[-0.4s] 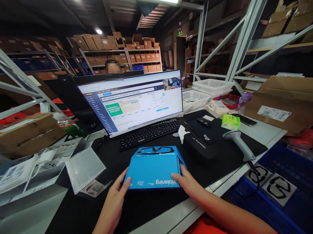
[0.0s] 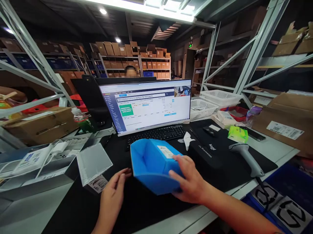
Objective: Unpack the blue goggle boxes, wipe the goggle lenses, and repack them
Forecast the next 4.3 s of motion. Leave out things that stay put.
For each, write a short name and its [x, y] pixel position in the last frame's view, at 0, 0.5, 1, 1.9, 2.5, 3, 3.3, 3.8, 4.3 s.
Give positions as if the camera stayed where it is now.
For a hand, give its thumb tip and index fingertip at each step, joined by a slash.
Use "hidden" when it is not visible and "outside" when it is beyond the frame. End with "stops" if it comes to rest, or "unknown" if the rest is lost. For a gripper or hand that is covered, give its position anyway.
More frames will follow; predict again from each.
blue goggle box: [156, 166] [146, 174] [144, 169] stops
black zippered case: [204, 155] [204, 155] [204, 154] [177, 152] [180, 163] [176, 145] [173, 144] [179, 141] [203, 155]
left hand: [124, 173]/[127, 170] [129, 184]/[134, 178] [178, 214]/[180, 211] [175, 174]/[167, 164] [188, 172]/[171, 160] [160, 139]/[167, 136] [162, 139]/[167, 136] [186, 144]/[170, 138] [200, 164]/[193, 144]
right hand: [174, 186]/[170, 174] [161, 212]/[152, 201] [205, 159]/[206, 145] [189, 151]/[175, 136] [198, 171]/[178, 150] [199, 159]/[190, 161] [190, 149]/[194, 155] [199, 142]/[201, 152] [208, 130]/[204, 138]

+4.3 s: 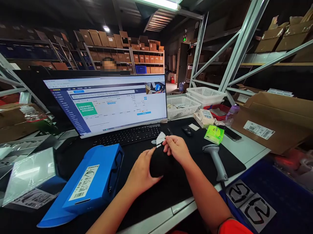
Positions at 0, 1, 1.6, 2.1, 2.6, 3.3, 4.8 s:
black zippered case: [161, 162] [141, 170] [150, 150] stops
gray drawstring pouch: hidden [144, 159] [140, 165] [136, 172] [129, 167] [139, 168] [137, 172]
left hand: [158, 173]/[155, 149] [143, 173]/[145, 160] [144, 166]/[142, 173] [129, 172]/[118, 161] [130, 173]/[126, 172] [136, 176]/[136, 171] [132, 175]/[130, 179]
right hand: [165, 135]/[164, 144] [146, 160]/[152, 160] unknown

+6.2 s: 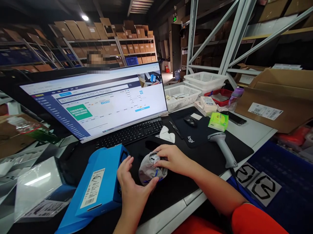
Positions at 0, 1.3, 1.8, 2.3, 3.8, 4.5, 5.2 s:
gray drawstring pouch: [152, 169] [149, 171] [153, 150] [152, 165] [125, 185] stops
clear-lens goggles: hidden hidden hidden [174, 157] [142, 159] [141, 175] [130, 179]
left hand: [153, 173]/[134, 159] [148, 171]/[143, 165] [120, 170]/[130, 152] [134, 164]/[134, 159] [129, 175]/[130, 174] [138, 184]/[124, 157] [118, 190]/[120, 173]
right hand: [152, 166]/[153, 166] [161, 165]/[154, 166] [165, 154]/[165, 151] [179, 165]/[173, 157] [166, 156]/[164, 155] [161, 156]/[156, 156] [146, 164]/[135, 158]

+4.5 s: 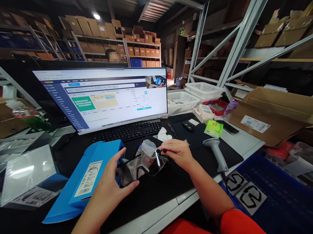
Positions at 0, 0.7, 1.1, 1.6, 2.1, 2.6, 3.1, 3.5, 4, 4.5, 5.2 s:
clear-lens goggles: [141, 168] [131, 169] [129, 167] [130, 166] [124, 132] [128, 133] [126, 131] [126, 134] [141, 141] [129, 136] [138, 143]
light gray cleaning cloth: [164, 135] [164, 135] [163, 136] [166, 129] [161, 124] [130, 136] [143, 126] [135, 144] [147, 143] [147, 139] [145, 143]
left hand: [136, 177]/[125, 150] [118, 179]/[121, 164] [116, 178]/[118, 164] [115, 176]/[117, 163] [112, 142]/[110, 131] [123, 140]/[121, 135] [116, 142]/[115, 132] [120, 141]/[118, 132] [138, 153]/[138, 135] [124, 150]/[119, 134] [137, 153]/[133, 133]
right hand: [161, 152]/[157, 151] [149, 156]/[139, 150] [164, 134]/[162, 132] [167, 126]/[165, 127] [162, 117]/[159, 120] [140, 123]/[136, 128] [160, 112]/[159, 116] [154, 126]/[143, 130] [144, 142]/[158, 146] [152, 133]/[153, 142] [141, 144]/[161, 147]

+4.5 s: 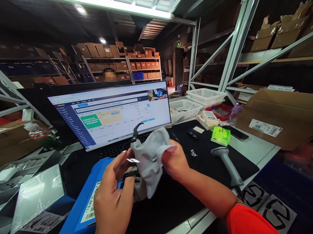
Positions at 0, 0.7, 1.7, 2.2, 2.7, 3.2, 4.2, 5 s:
clear-lens goggles: [134, 156] [143, 162] [150, 159] [141, 161] [142, 176] [145, 183] [143, 182] [141, 167]
light gray cleaning cloth: [152, 158] [150, 162] [155, 157] [152, 159] [188, 135] [163, 157] [152, 184] [150, 168]
left hand: [130, 170]/[124, 153] [143, 173]/[138, 151] [143, 173]/[142, 153] [136, 173]/[141, 153] [129, 183]/[138, 161] [135, 187]/[142, 168] [140, 179]/[143, 172] [131, 170]/[128, 154]
right hand: [156, 153]/[159, 159] [146, 164]/[167, 164] [150, 154]/[164, 158] [154, 147]/[164, 148] [187, 138]/[195, 142] [161, 170]/[169, 172] [150, 194]/[167, 179] [151, 168]/[166, 165]

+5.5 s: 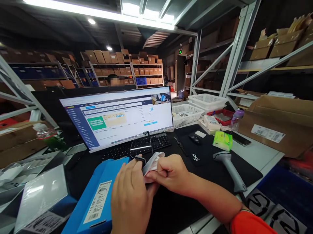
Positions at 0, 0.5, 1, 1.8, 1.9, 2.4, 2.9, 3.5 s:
clear-lens goggles: [142, 153] [157, 157] [159, 156] [153, 162] [159, 158] [153, 164] [151, 172] [148, 172]
light gray cleaning cloth: [153, 166] [164, 158] [164, 152] [155, 159] [167, 153] [191, 131] [156, 175] [185, 138]
left hand: [153, 174]/[143, 161] [152, 169]/[153, 162] [159, 170]/[159, 170] [148, 176]/[149, 172] [150, 176]/[152, 174] [138, 179]/[143, 176] [148, 181]/[153, 179] [138, 188]/[139, 182]
right hand: [147, 175]/[168, 178] [161, 151]/[176, 158] [166, 145]/[176, 155] [153, 163]/[172, 171] [164, 149]/[177, 158] [197, 137]/[218, 142] [155, 182]/[170, 176] [184, 134]/[194, 133]

